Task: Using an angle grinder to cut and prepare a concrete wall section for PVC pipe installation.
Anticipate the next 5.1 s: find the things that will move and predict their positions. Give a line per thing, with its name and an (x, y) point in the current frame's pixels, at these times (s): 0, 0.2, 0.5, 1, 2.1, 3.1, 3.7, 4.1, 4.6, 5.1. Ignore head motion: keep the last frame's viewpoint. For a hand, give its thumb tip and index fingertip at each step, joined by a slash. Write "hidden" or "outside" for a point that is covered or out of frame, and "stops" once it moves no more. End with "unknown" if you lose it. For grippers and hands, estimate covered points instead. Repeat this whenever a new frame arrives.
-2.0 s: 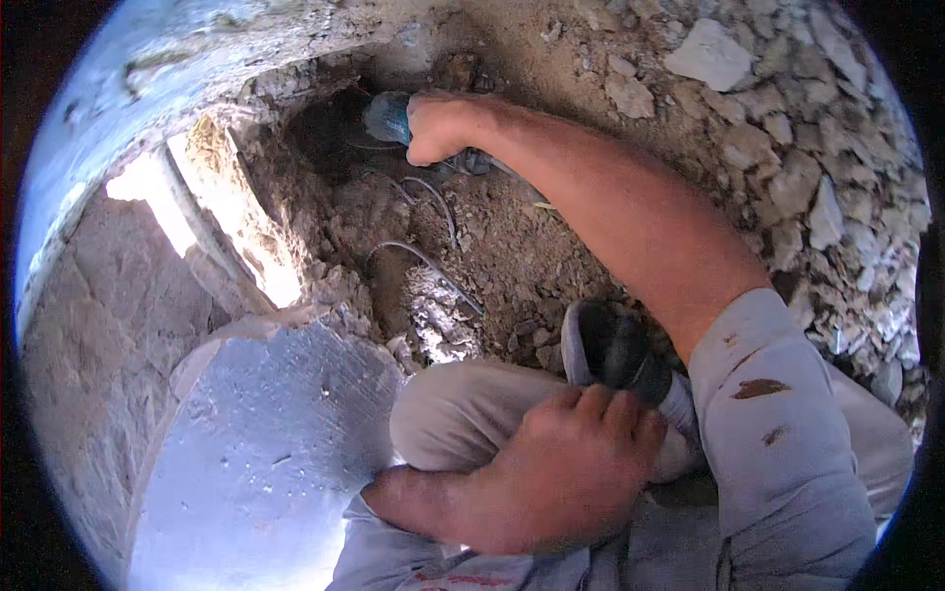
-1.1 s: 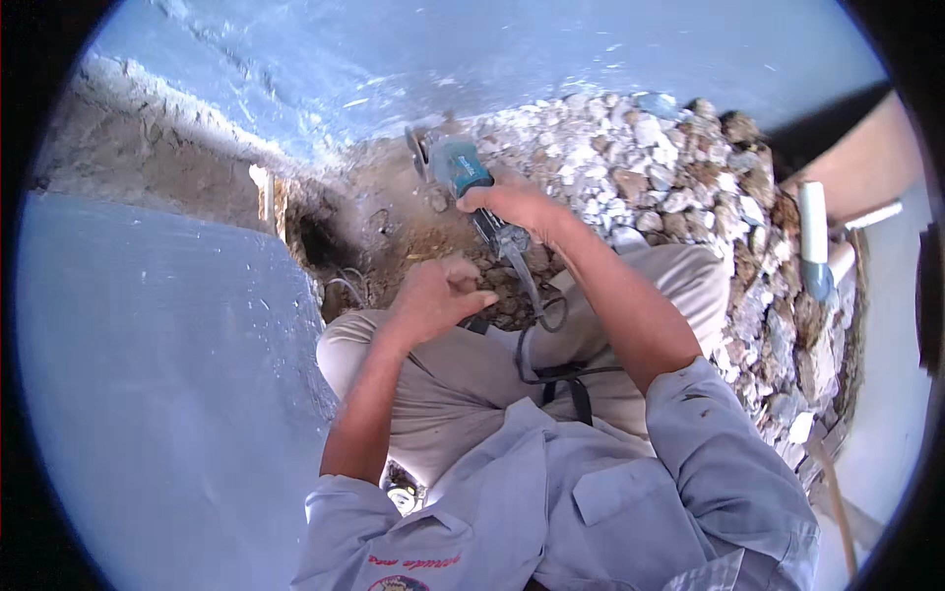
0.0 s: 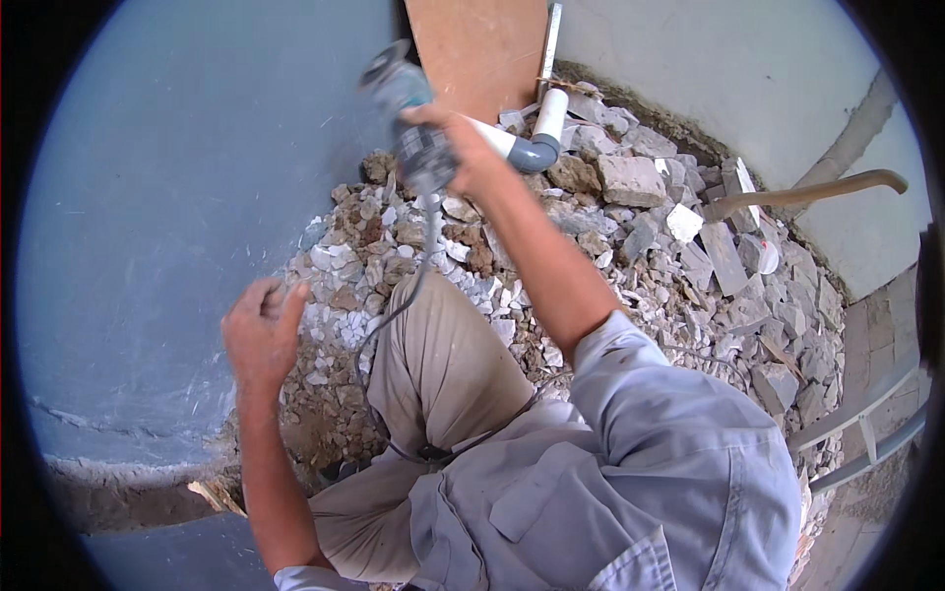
teal corded angle grinder: (411, 115) (564, 73) (658, 93) (642, 170) (643, 166) (640, 172) (640, 172) hidden hidden hidden
white PVC pipe with grey elbow: (517, 149) (517, 149) (517, 149) (517, 149) (517, 149) (419, 171) (312, 412) (305, 423) (231, 431) (214, 456)
left hand: (297, 289)/(278, 290) (266, 359)/(258, 367) (258, 396)/(258, 407) (249, 418)/(251, 428) (287, 462)/(286, 463) (320, 390)/(308, 378) (301, 423)/(295, 398) (290, 449)/(290, 416) (214, 472)/(184, 469) (215, 469)/(180, 432)
right hand: (407, 114)/(400, 123) (567, 63)/(555, 72) (663, 90)/(650, 99) (649, 163)/(636, 167) (637, 192)/(655, 190) (439, 204)/(434, 142) (304, 279)/(310, 193) (271, 266)/(281, 258) (223, 441)/(195, 400) (237, 471)/(213, 436)

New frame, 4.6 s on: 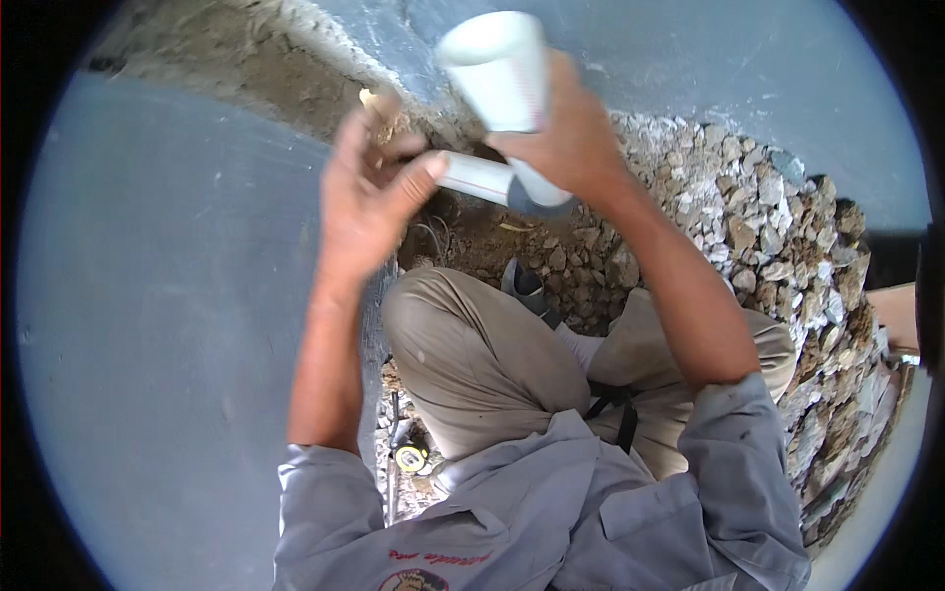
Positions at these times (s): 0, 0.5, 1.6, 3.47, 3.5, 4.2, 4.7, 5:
white PVC pipe with grey elbow: (520, 140) (439, 112) (436, 159) (428, 161) stops
left hand: (453, 163)/(403, 97) (426, 126)/(440, 51) (366, 141)/(388, 105) (358, 137)/(376, 111) (353, 135)/(371, 109) (362, 137)/(379, 110) (357, 137)/(376, 106) (365, 137)/(392, 113)
right hand: (499, 136)/(532, 64) (443, 154)/(467, 97) (542, 169)/(559, 145) (548, 178)/(557, 149) (547, 177)/(556, 147) (543, 180)/(548, 150) (540, 183)/(540, 153) (539, 186)/(541, 160)

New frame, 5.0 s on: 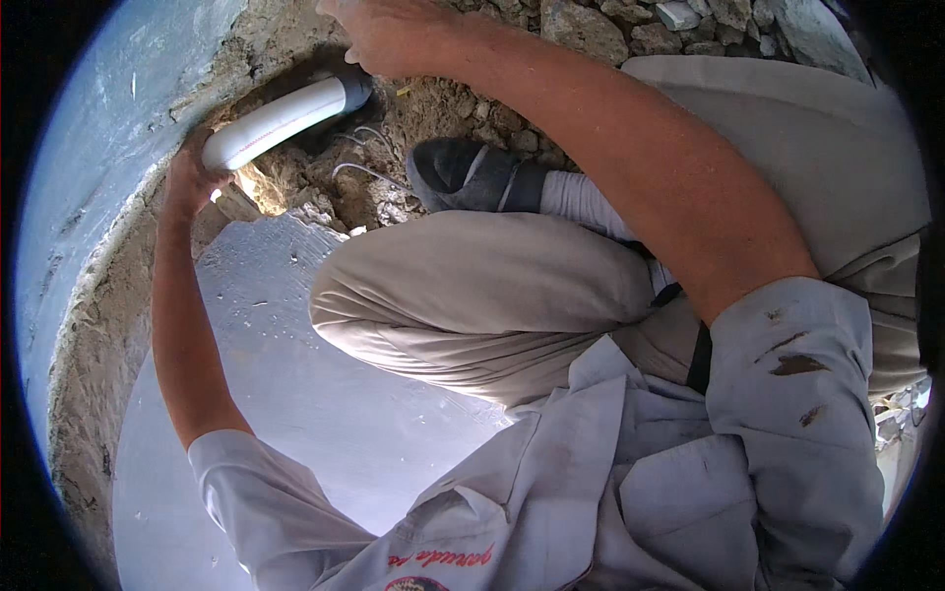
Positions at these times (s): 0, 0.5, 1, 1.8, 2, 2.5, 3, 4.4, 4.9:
left hand: (225, 171)/(217, 130) (221, 175)/(208, 133) (229, 170)/(210, 133) (229, 167)/(207, 135) (227, 170)/(206, 138) (226, 171)/(203, 134) (235, 161)/(207, 131) (215, 131)/(196, 142) (226, 121)/(208, 122)
right hand: (363, 34)/(340, 4) (364, 47)/(352, 24) (367, 51)/(348, 20) (375, 58)/(377, 46) (373, 57)/(376, 44) (365, 64)/(358, 38) (372, 58)/(359, 35) (370, 72)/(382, 64) (383, 75)/(385, 56)

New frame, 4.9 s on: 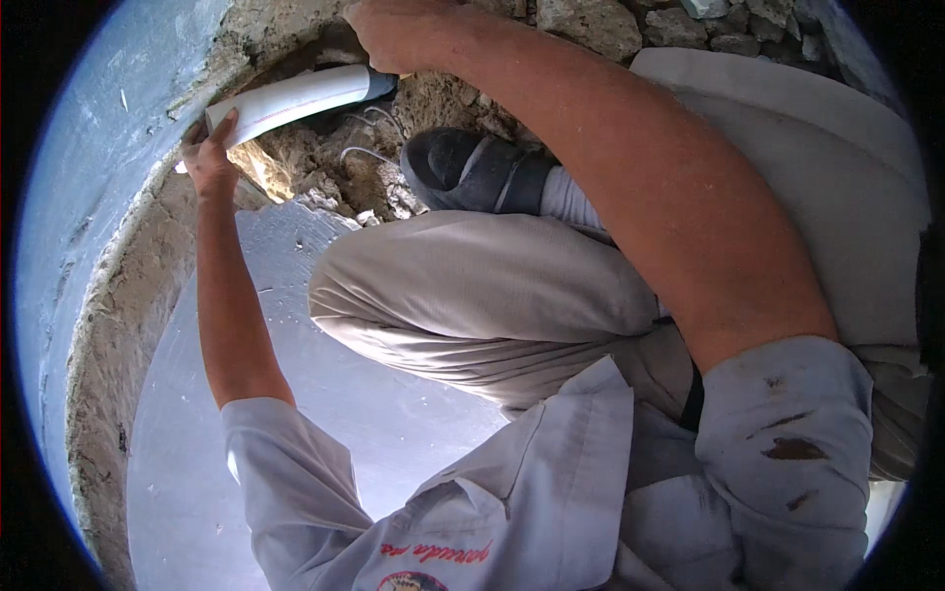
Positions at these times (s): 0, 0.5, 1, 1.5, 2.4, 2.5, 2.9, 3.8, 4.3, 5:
white PVC pipe with grey elbow: (303, 95) (293, 102) (302, 94) (293, 102) (283, 103) (278, 111) (274, 111) (260, 111) (271, 107) (270, 111)
left hand: (230, 109)/(213, 108) (234, 117)/(210, 120) (248, 87)/(229, 82) (220, 119)/(204, 116) (226, 148)/(206, 155) (227, 145)/(201, 150) (240, 149)/(209, 137) (221, 173)/(194, 144) (229, 176)/(202, 149) (236, 168)/(212, 143)
right hand: (386, 57)/(389, 36) (368, 98)/(354, 48) (384, 87)/(381, 40) (371, 73)/(357, 40) (355, 94)/(372, 67) (354, 90)/(371, 63) (351, 88)/(363, 75) (340, 46)/(346, 43) (339, 63)/(342, 52) (338, 66)/(340, 55)

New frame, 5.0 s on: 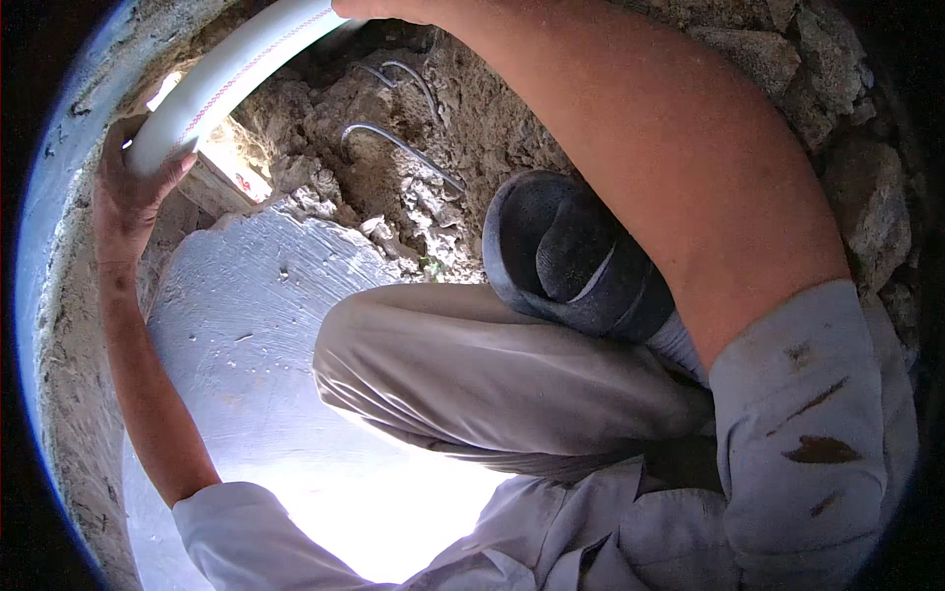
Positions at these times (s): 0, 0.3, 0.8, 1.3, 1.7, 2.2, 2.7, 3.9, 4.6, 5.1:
white PVC pipe with grey elbow: (239, 64) (244, 64) (225, 73) (253, 45) (254, 52) (261, 36) (237, 60) (250, 57) (269, 56) (199, 104)
left hand: (187, 155)/(156, 117) (187, 168)/(156, 114) (178, 165)/(148, 111) (186, 151)/(153, 98) (193, 153)/(156, 100) (188, 137)/(152, 87) (180, 159)/(146, 103) (169, 140)/(167, 134) (148, 133)/(162, 118) (111, 230)/(118, 180)
right hand: (345, 0)/outside outside outside outside (365, 11)/(376, 4) (369, 2)/outside outside (381, 20)/outside outside (350, 29)/outside

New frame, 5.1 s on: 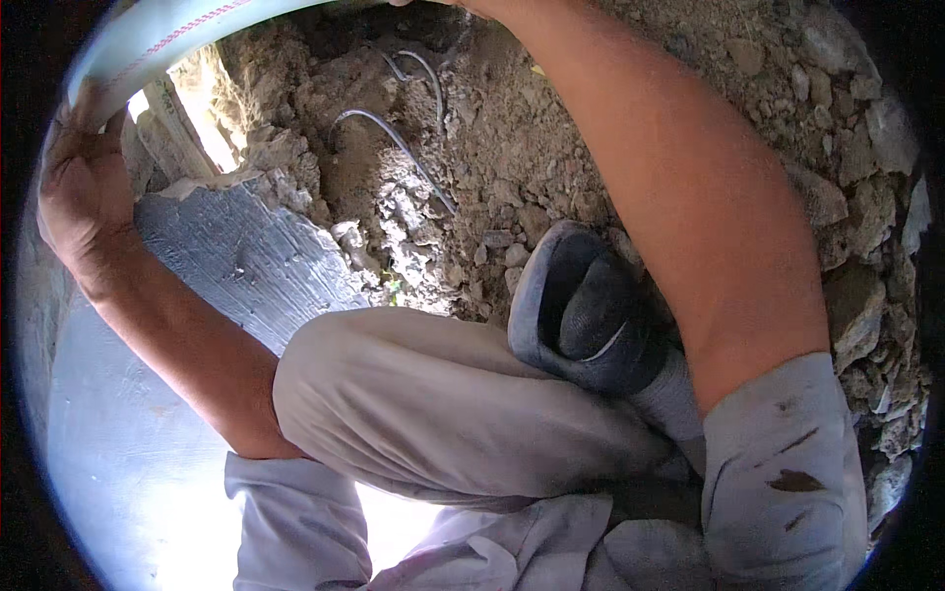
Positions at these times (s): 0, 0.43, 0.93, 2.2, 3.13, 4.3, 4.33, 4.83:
white PVC pipe with grey elbow: (207, 22) (199, 10) (198, 9) (194, 13) (211, 1) outside outside outside
left hand: (61, 153)/(88, 89) (128, 61)/(107, 68) (115, 53)/(102, 66) (113, 89)/(109, 56) unknown

